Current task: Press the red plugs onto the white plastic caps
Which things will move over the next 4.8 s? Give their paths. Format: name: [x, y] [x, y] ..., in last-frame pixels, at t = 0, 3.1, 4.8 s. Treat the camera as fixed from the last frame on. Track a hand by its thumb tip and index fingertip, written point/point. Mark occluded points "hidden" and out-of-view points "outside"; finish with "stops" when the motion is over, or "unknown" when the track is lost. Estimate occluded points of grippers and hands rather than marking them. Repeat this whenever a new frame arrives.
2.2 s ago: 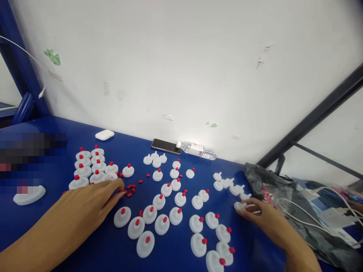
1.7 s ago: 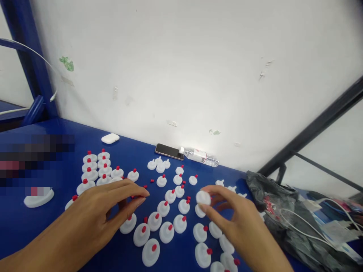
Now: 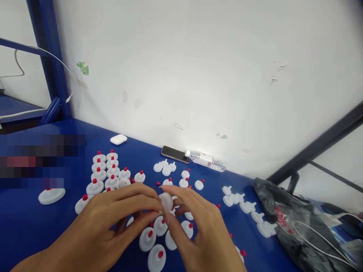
white plastic cap: [166, 202] [145, 207] hidden
left hand: [155, 207]/[161, 212] [152, 204]/[149, 213] unknown
right hand: [162, 215]/[156, 189] [145, 195]/[145, 183] unknown

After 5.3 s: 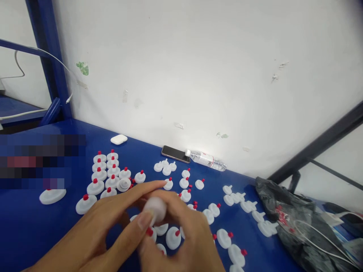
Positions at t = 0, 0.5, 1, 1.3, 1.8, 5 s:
white plastic cap: [155, 210] [237, 211] [232, 220] stops
white plastic cap: [265, 229] [265, 229] [265, 229] [265, 229] [261, 228] [155, 211]
small red plug: [150, 232] [203, 222] [237, 216] stops
left hand: [137, 217]/[148, 189] [130, 192]/[147, 192] [117, 206]/[142, 205] [115, 209]/[139, 208] [116, 206]/[138, 207] unknown
right hand: [124, 234]/[137, 203] [229, 194]/[228, 203] [244, 203]/[237, 205] [260, 209]/[258, 210] [258, 217]/[258, 220] [114, 258]/[131, 197]

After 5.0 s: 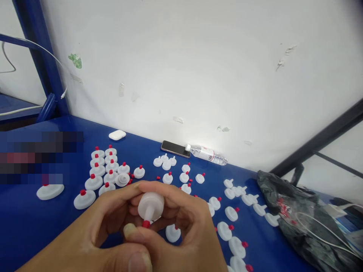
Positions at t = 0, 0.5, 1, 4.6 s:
white plastic cap: [151, 206] [149, 205] [180, 191] [242, 221]
white plastic cap: [272, 220] [272, 220] [272, 220] [228, 195]
small red plug: [146, 224] [145, 222] [177, 199] hidden
right hand: [106, 255]/[126, 192] [109, 262]/[128, 192] [149, 216]/[167, 197] [222, 179]/[217, 188]

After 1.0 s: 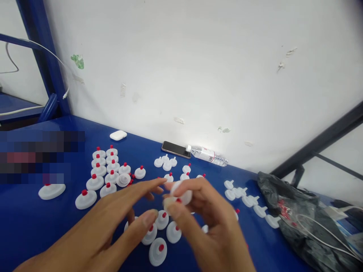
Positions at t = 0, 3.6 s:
white plastic cap: [181, 192] [243, 223]
white plastic cap: [272, 221] [229, 197]
right hand: [151, 217]/[169, 198] [223, 180]/[218, 189]

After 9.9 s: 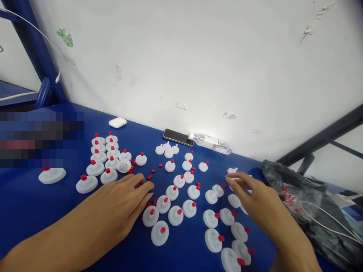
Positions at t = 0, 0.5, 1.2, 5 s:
white plastic cap: [211, 197] [211, 197] [211, 197] [182, 197]
left hand: [142, 192]/[148, 199] [133, 192]/[147, 199] [126, 196]/[146, 197] unknown
right hand: [230, 178]/[224, 180] [220, 181]/[213, 182] [218, 183]/[210, 186] [188, 186]/[186, 194]

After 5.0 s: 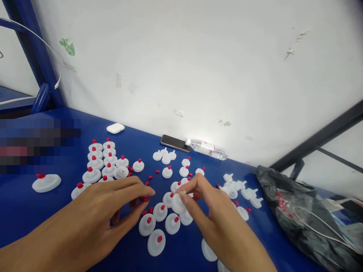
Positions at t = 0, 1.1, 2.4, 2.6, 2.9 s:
white plastic cap: [179, 203] [166, 211] [166, 211] [167, 212] [163, 206]
right hand: [185, 192]/[183, 201] [152, 229]/[155, 206] [155, 249]/[133, 219] [150, 253]/[144, 249] [138, 245]/[125, 226]

